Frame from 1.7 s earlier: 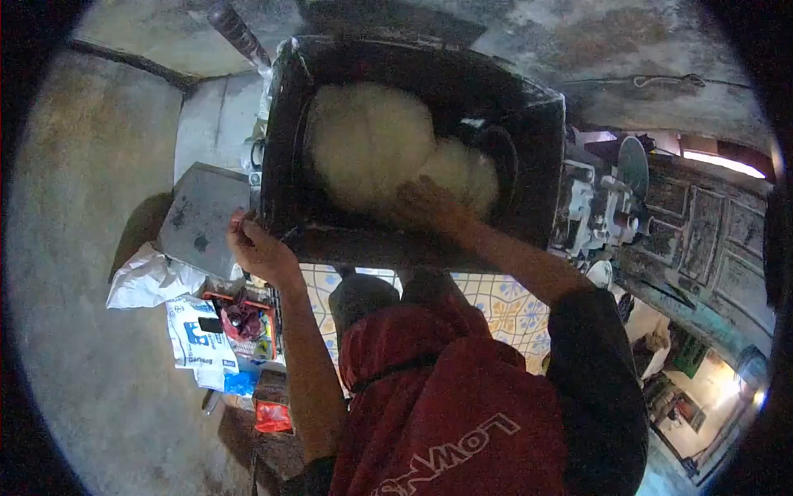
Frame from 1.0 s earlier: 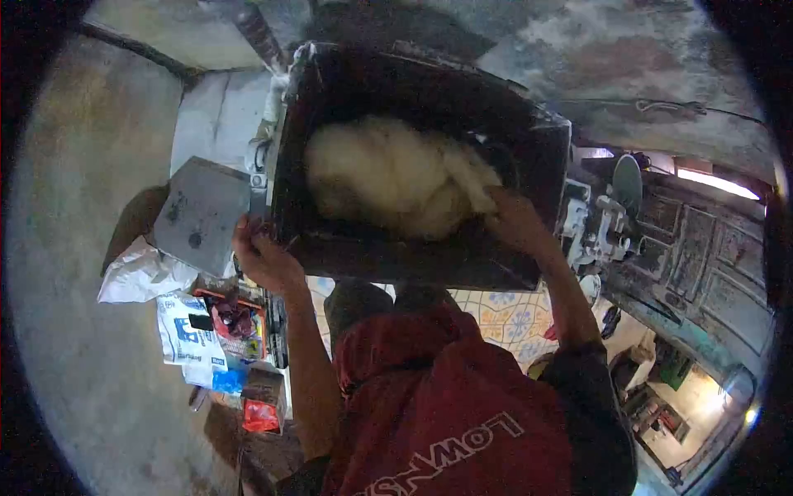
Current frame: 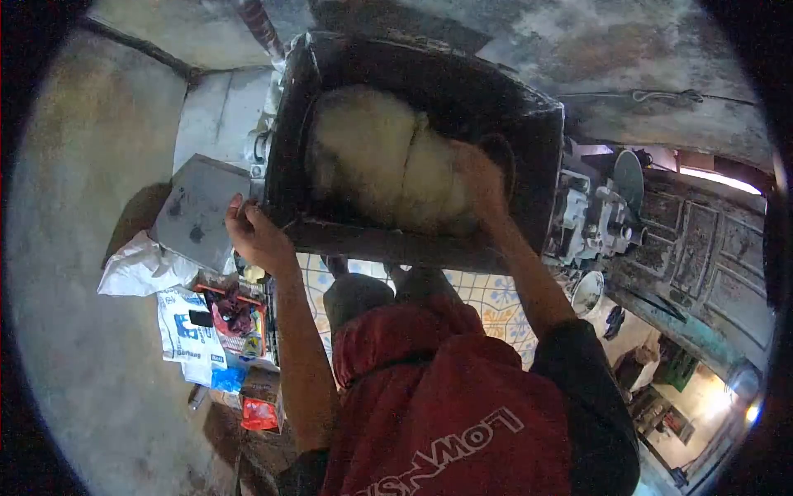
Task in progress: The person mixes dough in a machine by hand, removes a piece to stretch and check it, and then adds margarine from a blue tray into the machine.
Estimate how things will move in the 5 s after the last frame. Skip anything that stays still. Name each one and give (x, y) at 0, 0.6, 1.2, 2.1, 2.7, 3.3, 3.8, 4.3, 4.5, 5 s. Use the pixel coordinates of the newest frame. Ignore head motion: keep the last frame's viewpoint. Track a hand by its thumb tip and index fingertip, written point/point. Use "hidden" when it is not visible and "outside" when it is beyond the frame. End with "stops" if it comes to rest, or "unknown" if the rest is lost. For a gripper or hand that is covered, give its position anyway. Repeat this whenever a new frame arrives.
large mass of pale dough: (387, 161) (404, 167) (404, 167) (403, 160) (390, 159) (389, 159) (404, 170) (411, 164) stops
right hand: (455, 162)/(453, 149) (504, 190)/(507, 184) (500, 209)/(504, 203) (484, 183)/(489, 174) (459, 188)/(457, 166) (427, 226)/(419, 207) (451, 216)/(440, 201) (529, 245)/(526, 232) (545, 228)/(543, 225) (510, 225)/(513, 225)

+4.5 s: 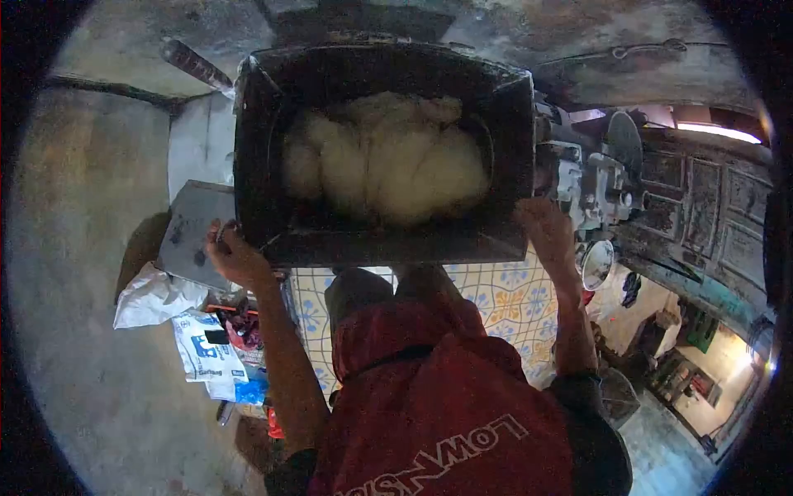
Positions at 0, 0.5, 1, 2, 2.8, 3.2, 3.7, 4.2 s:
large mass of pale dough: (387, 161) (387, 161) (387, 161) (387, 161) (387, 161) (360, 161) (365, 168) (365, 156)
right hand: (522, 209)/(521, 205) (485, 211)/(490, 210) (476, 221)/(477, 212) (457, 205)/(462, 194) (455, 203)/(452, 189) (445, 200)/(443, 181) (437, 194)/(433, 172) (379, 197)/(368, 188)

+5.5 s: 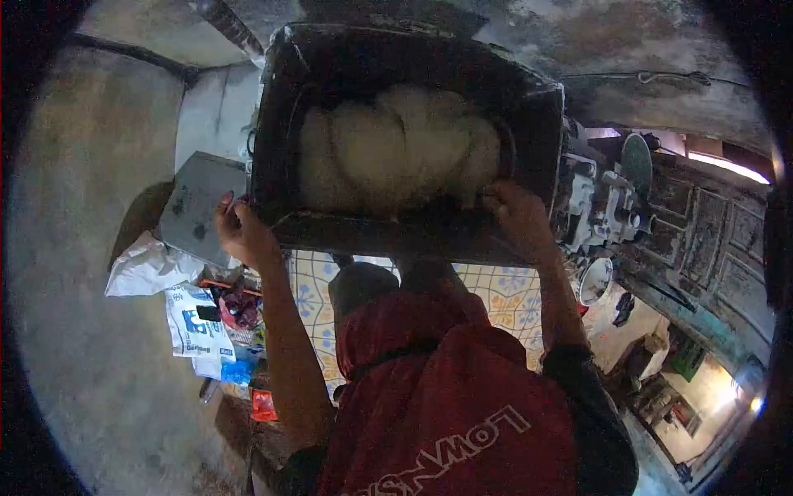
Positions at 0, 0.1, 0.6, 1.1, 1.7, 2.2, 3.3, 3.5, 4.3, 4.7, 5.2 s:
large mass of pale dough: (396, 149) (396, 149) (396, 149) (396, 149) (392, 151) (377, 148) (385, 159) (364, 158) (411, 161) stops
small piece of pale dough: hidden hidden hidden hidden hidden hidden hidden (438, 171) (482, 350) (452, 375) (505, 413)
left hand: (238, 205)/(232, 195) (238, 205)/(233, 194) (240, 204)/(233, 195) (238, 204)/(232, 193) (238, 203)/(232, 194) (235, 202)/(230, 195) (234, 202)/(233, 195) (237, 201)/(234, 194) (355, 306)/(325, 262) (455, 368)/(457, 352) (500, 416)/(507, 400)
right hand: (489, 198)/(493, 195) (486, 205)/(491, 197) (475, 208)/(481, 198) (459, 215)/(459, 197) (477, 184)/(472, 166) (451, 156)/(444, 146) (415, 189)/(407, 158) (446, 186)/(439, 156) (468, 385)/(534, 295) (433, 399)/(512, 366) (515, 406)/(553, 413)

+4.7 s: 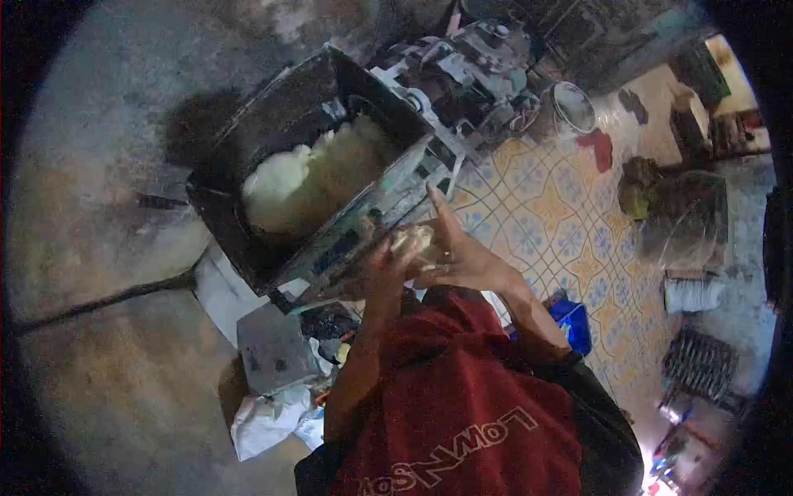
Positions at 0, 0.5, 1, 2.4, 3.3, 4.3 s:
small piece of pale dough: (415, 246) (548, 244) (601, 268) (620, 259) (599, 258) (612, 264)
left hand: (414, 240)/(415, 232) (551, 252)/(542, 234) (612, 258)/(596, 230) (614, 263)/(608, 251) (575, 253)/(559, 226) (613, 275)/(605, 258)
right hand: (423, 279)/(434, 186) (556, 231)/(583, 193) (628, 283)/(632, 254) (625, 266)/(618, 250) (599, 253)/(596, 246) (623, 252)/(621, 237)

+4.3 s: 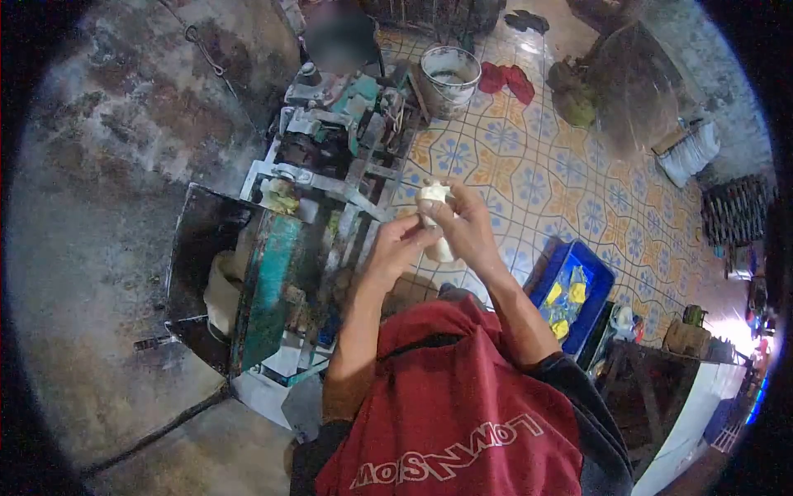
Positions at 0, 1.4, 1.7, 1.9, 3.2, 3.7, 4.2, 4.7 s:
small piece of pale dough: (435, 221) (425, 236) (427, 233) (411, 235) (432, 238) (435, 232) (433, 232) (424, 229)
left hand: (435, 234)/(435, 218) (412, 209)/(416, 207) (396, 203)/(406, 204) (388, 206)/(394, 207) (404, 226)/(415, 222) (404, 240)/(415, 230) (401, 211)/(407, 213) (385, 215)/(396, 211)
right hand: (430, 203)/(433, 185) (433, 232)/(437, 229) (443, 213)/(441, 224) (440, 256)/(437, 250) (448, 194)/(439, 198) (448, 192)/(439, 198) (455, 197)/(440, 199) (461, 173)/(458, 184)

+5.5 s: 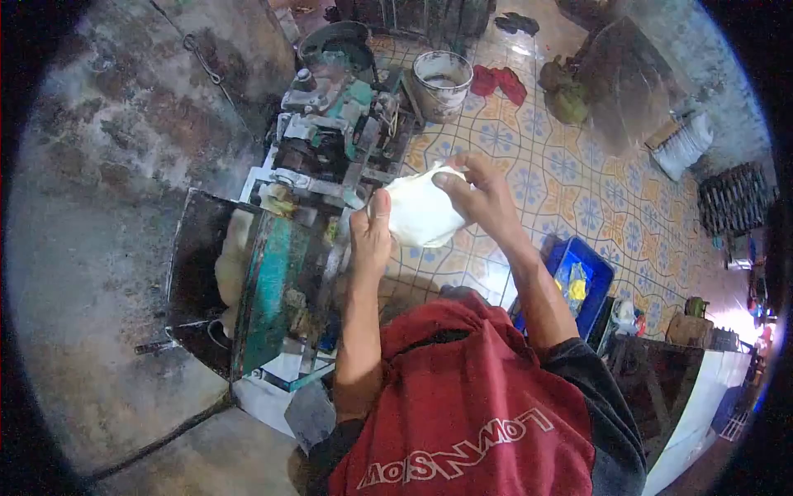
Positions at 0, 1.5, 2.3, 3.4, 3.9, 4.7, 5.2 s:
small piece of pale dough: (424, 208) (397, 221) (397, 201) (182, 276) hidden hidden hidden
left hand: (382, 191)/(399, 196) (335, 181)/(367, 191) (352, 214)/(354, 217) (168, 313)/(145, 310) (379, 324)/(375, 312) (461, 307)/(450, 309) (470, 279)/(460, 280)
right hand: (442, 179)/(444, 176) (448, 174)/(429, 174) (423, 166)/(418, 172) (218, 227)/(218, 212) (515, 319)/(514, 330) (558, 323)/(563, 324) (561, 320)/(561, 324)

